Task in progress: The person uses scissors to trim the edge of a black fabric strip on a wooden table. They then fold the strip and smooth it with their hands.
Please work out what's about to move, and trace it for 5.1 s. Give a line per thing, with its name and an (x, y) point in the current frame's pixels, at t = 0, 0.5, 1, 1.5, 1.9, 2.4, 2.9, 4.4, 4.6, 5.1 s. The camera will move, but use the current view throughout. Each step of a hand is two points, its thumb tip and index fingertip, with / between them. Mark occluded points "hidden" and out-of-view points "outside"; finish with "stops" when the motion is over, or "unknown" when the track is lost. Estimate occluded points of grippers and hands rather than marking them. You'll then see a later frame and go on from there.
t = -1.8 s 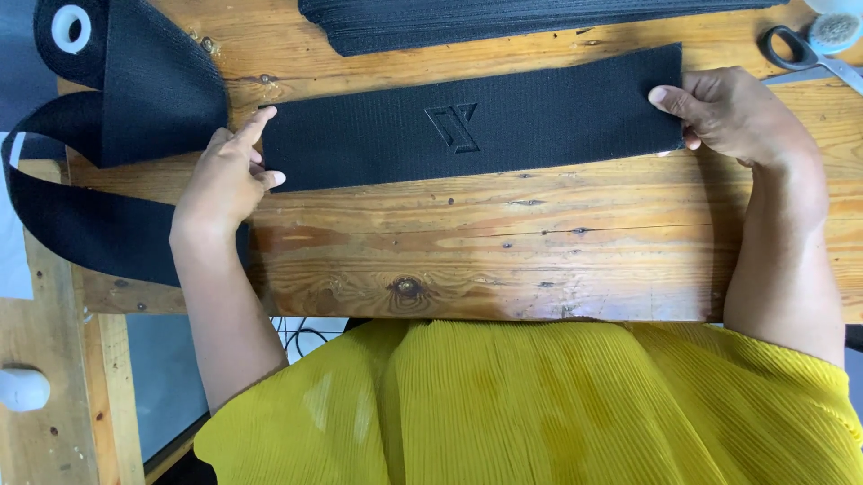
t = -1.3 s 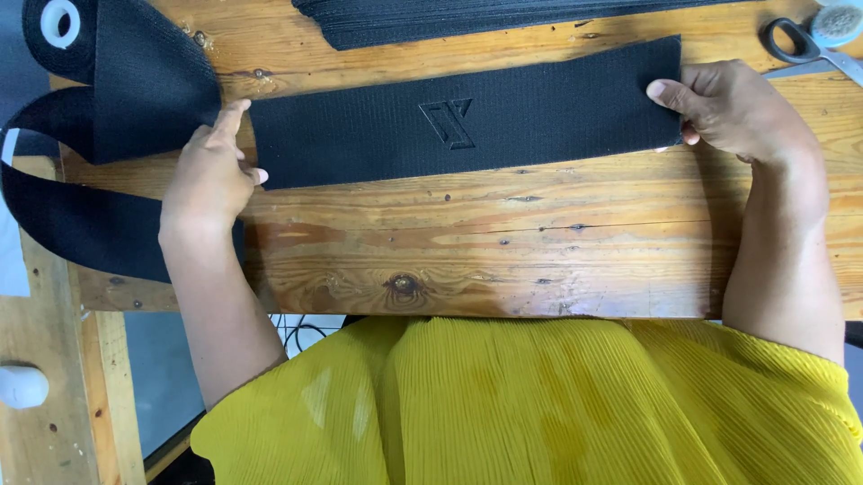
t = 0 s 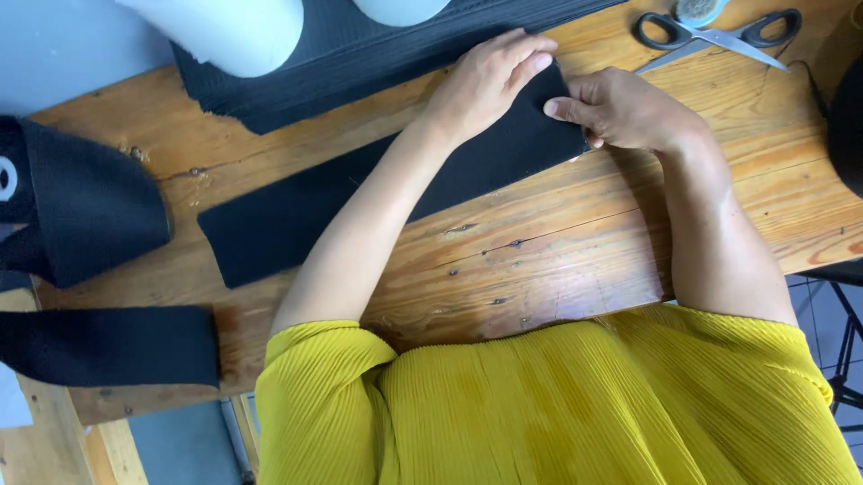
black fabric strip with embossed logo: (402, 186) (416, 184) stops
left hand: (545, 60)/(555, 47) (538, 74)/(549, 52) (557, 101)/(527, 108) (555, 96)/(557, 87) (554, 96)/(554, 86) (551, 94)/(547, 93) (551, 94)/(549, 95) (549, 92)/(536, 101) stops
right hand: (544, 106)/(593, 124) (558, 107)/(606, 122) (563, 109)/(615, 125) (605, 70)/(595, 129) (595, 145)/(628, 159) (594, 141)/(634, 159) (595, 141)/(630, 158) (584, 110)/(606, 136) (591, 98)/(614, 135) (601, 87)/(607, 125)

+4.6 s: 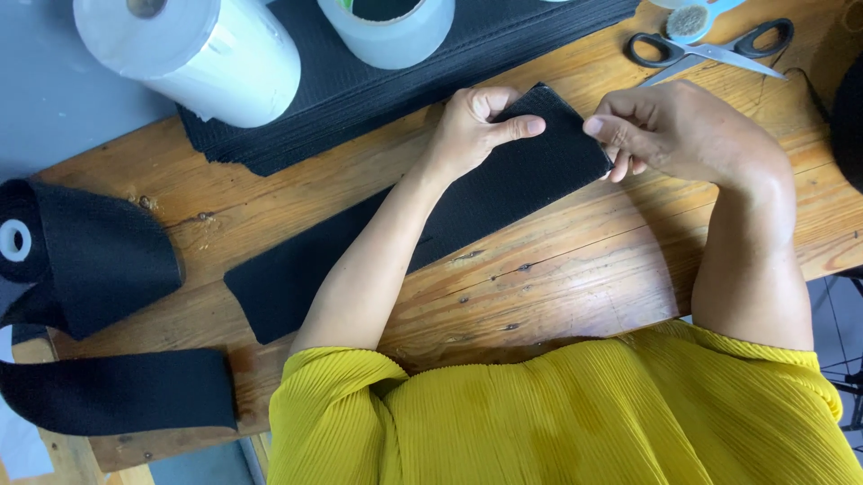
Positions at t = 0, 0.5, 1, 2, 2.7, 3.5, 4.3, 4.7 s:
left hand: (544, 126)/(531, 132) (541, 124)/(534, 126) (537, 125)/(533, 125) (544, 125)/(513, 136) (542, 128)/(528, 132) (543, 128)/(521, 134) (543, 130)/(531, 132) (543, 130)/(532, 131)
right hand: (586, 126)/(613, 161) (595, 116)/(605, 150) (591, 168)/(629, 190) (563, 109)/(575, 122) (562, 109)/(569, 100) (557, 126)/(579, 127) (558, 132)/(594, 135) (558, 131)/(595, 133)

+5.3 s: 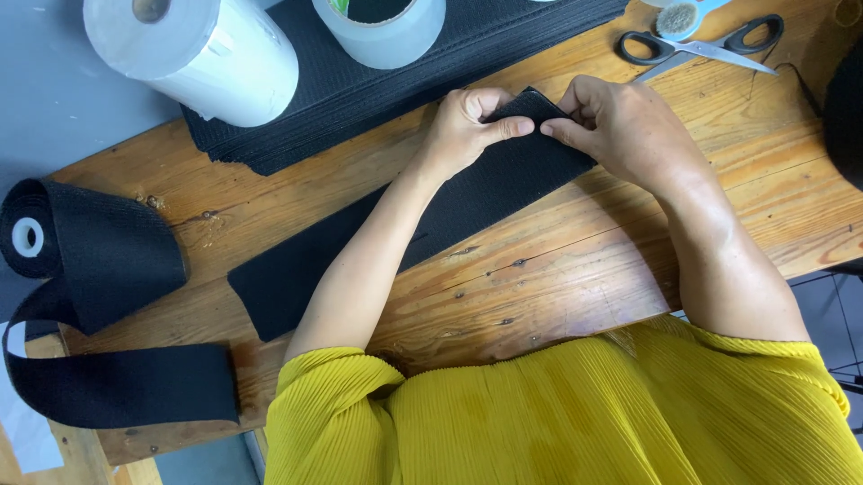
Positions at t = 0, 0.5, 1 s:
right hand: (548, 128)/(583, 127) (585, 86)/(585, 129) (547, 129)/(595, 140)

